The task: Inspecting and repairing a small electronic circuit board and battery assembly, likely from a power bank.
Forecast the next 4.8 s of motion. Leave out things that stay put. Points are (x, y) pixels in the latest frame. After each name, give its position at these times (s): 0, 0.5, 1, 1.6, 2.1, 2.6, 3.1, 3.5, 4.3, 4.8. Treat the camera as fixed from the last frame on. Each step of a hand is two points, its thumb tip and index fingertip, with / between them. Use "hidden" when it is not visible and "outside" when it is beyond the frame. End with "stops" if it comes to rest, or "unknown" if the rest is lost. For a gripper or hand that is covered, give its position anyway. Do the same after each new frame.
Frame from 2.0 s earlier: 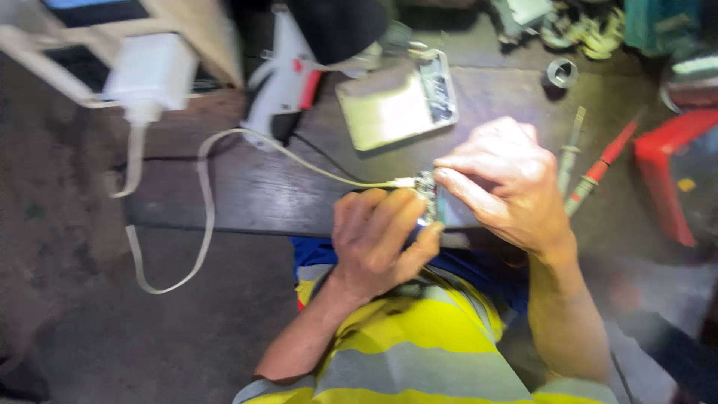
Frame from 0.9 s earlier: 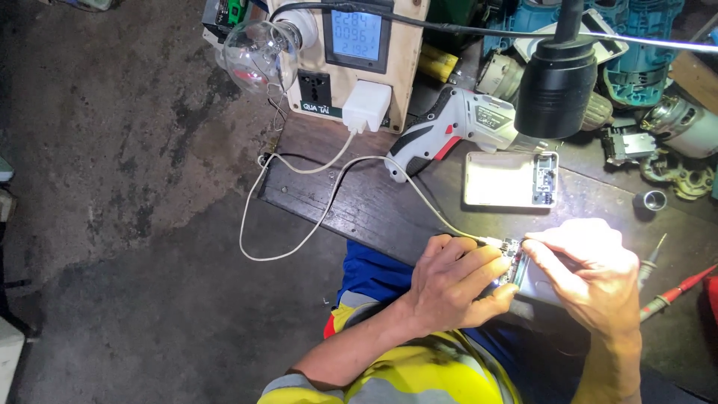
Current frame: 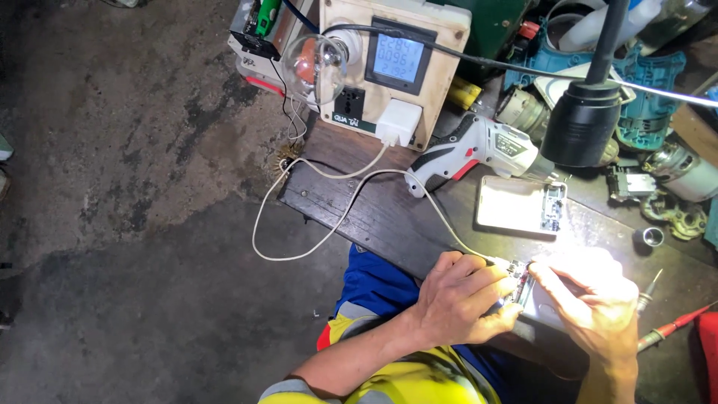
left hand: (515, 308)/(492, 292) (519, 311)/(497, 296) (516, 315)/(492, 299) (523, 308)/(515, 285) stops
right hand: (538, 275)/(540, 268) (541, 279)/(544, 273) (540, 277)/(543, 273) (544, 267)/(537, 269) (549, 265)/(543, 260) (544, 263)/(539, 266) (542, 261)/(540, 262) (538, 260)/(536, 261) stops

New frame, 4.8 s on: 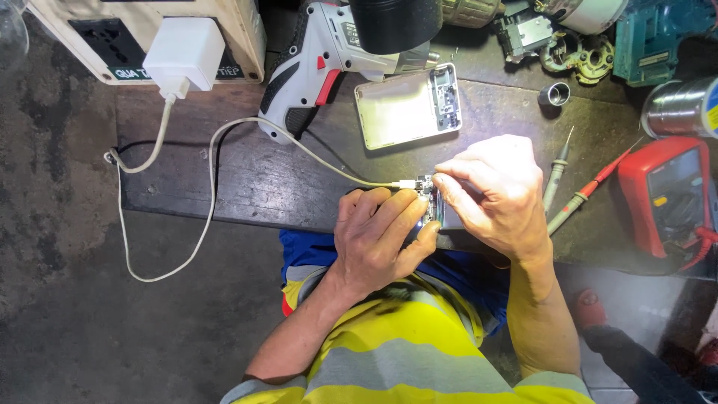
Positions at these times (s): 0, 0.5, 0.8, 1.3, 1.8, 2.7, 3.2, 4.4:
small circuit board with silver pouch battery: (435, 201) (437, 200) (437, 201) (439, 202) (439, 207) (450, 205) (456, 196) (456, 196)
tiny piece of thin wire: hidden hidden hidden hidden hidden (464, 166) (454, 219) (466, 237)
left hand: (438, 223)/(426, 204) (433, 218)/(420, 210) (432, 219)/(419, 210) (437, 221)/(425, 203) (423, 194)/(420, 184) (431, 197)/(431, 198) (455, 231)/(443, 225) (454, 237)/(460, 238)
right hand: (437, 172)/(435, 171) (438, 175)/(441, 171) (436, 173)/(441, 168) (445, 166)/(444, 172) (441, 169)/(436, 175) (470, 168)/(465, 173) (459, 222)/(458, 229) (473, 238)/(471, 249)

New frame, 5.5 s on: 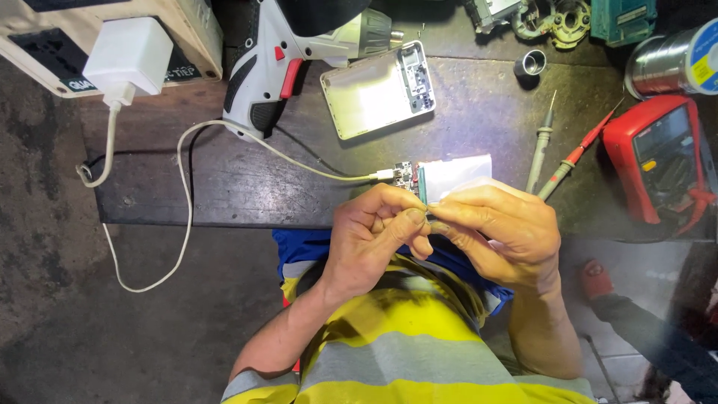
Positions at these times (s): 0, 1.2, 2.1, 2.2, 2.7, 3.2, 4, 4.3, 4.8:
small circuit board with silver pouch battery: (434, 180) (434, 180) (416, 189) (417, 189) (413, 189) (412, 191) (408, 192) stops
tiny piece of thin wire: (427, 212) (430, 204) (431, 174) (430, 173) (420, 169) (419, 169) stops
left hand: (416, 213)/(423, 211) (416, 203)/(418, 197) (401, 200)/(393, 193) (404, 201)/(396, 193) (401, 192)/(395, 189) (401, 192)/(396, 187) (402, 192)/(397, 187) (402, 193)/(398, 184) (403, 191)/(410, 157)
right hand: (437, 219)/(433, 216) (437, 202)/(437, 208) (436, 164)/(438, 179) (435, 162)/(436, 176) (430, 160)/(433, 180) stops

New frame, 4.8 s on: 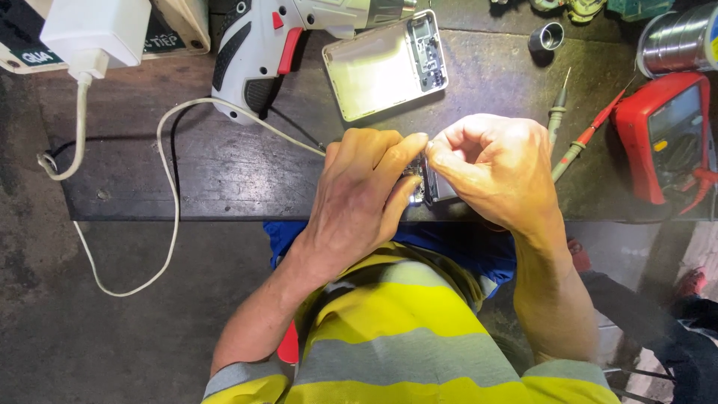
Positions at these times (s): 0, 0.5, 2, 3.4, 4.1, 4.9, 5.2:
small circuit board with silver pouch battery: (427, 181) (441, 161) stops
tiny piece of thin wire: (426, 148) (425, 147) (422, 149) (427, 181) (436, 190) stops
left hand: (415, 176)/(424, 139) (410, 186)/(422, 141) (419, 166)/(411, 166) (421, 187)/(416, 185) (426, 203)/(434, 191) (432, 194)/(436, 202) (431, 193)/(436, 195)
right hand: (440, 148)/(444, 159) (438, 143)/(442, 162) (436, 146)/(436, 160) (437, 188)/(425, 172) (442, 190)/(444, 178) (445, 196)/(440, 196) (446, 204)/(439, 204)

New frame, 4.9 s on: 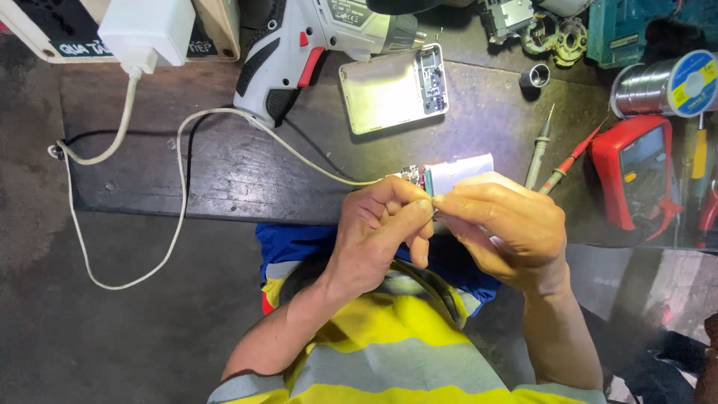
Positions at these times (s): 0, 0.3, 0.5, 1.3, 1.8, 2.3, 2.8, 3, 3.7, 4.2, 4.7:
small circuit board with silver pouch battery: (440, 177) (440, 177) (440, 177) (419, 189) (415, 187) (408, 186) (396, 187) stops
tiny piece of thin wire: (433, 203) (435, 204) (438, 204) (425, 173) stops
left hand: (430, 207)/(433, 214) (429, 207)/(433, 208) (426, 207)/(432, 204) (401, 197)/(401, 188) (404, 193)/(400, 189) (402, 193)/(401, 187) (388, 192)/(398, 190) stops
right hand: (442, 209)/(438, 209) (444, 216)/(437, 216) (451, 212)/(443, 211) (436, 177)/(427, 171) (432, 174)/(424, 168) stops

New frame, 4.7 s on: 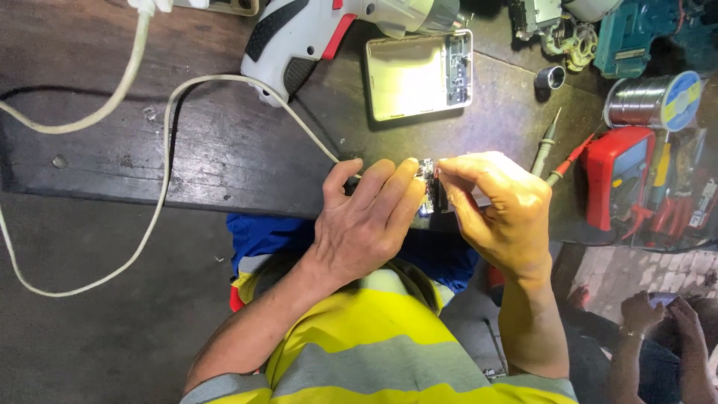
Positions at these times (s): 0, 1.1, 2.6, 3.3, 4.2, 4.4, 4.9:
left hand: (404, 188)/(414, 188) (404, 187)/(413, 191) (397, 187)/(404, 203) (403, 186)/(411, 192) (400, 187)/(407, 198) (401, 186)/(405, 201) (400, 186)/(411, 192)
right hand: (445, 174)/(443, 167) (451, 177)/(442, 169) (449, 174)/(441, 163) (448, 174)/(443, 165) (443, 167)/(439, 153) stops

